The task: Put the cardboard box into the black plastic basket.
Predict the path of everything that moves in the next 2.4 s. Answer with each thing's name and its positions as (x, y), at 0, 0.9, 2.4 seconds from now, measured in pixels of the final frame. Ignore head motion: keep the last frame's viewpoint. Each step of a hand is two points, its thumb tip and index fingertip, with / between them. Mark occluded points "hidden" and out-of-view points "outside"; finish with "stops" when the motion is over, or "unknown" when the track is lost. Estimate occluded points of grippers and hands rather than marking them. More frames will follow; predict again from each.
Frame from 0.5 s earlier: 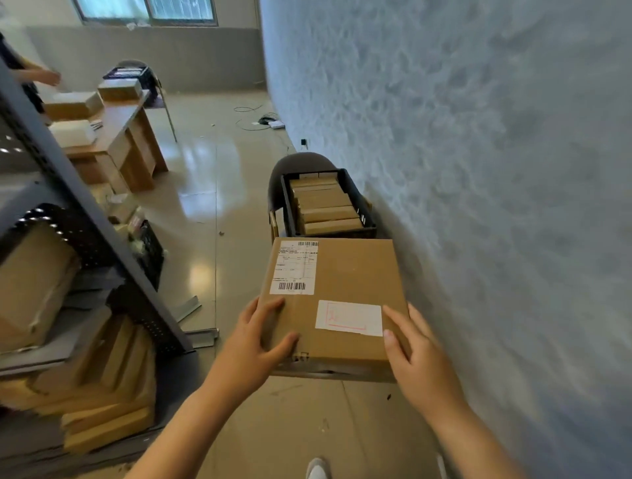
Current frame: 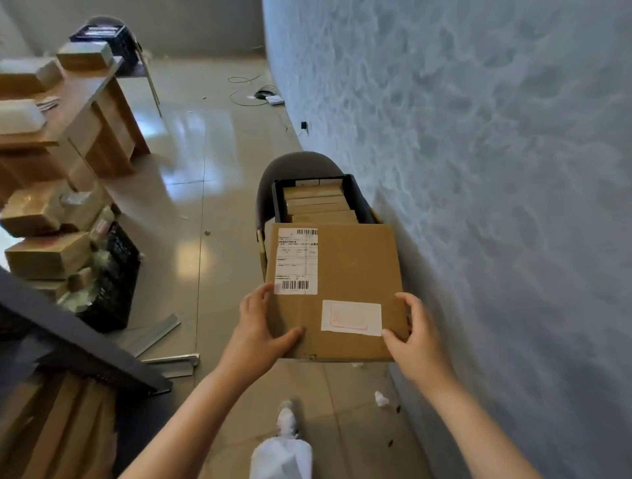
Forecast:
cardboard box with white labels: (336, 292) (331, 216) (334, 219)
left hand: (304, 330)/(273, 283) (312, 222)/(292, 212) (330, 214)/(331, 204)
right hand: (384, 328)/(395, 293) (361, 223)/(367, 210) (438, 123)/(430, 117)

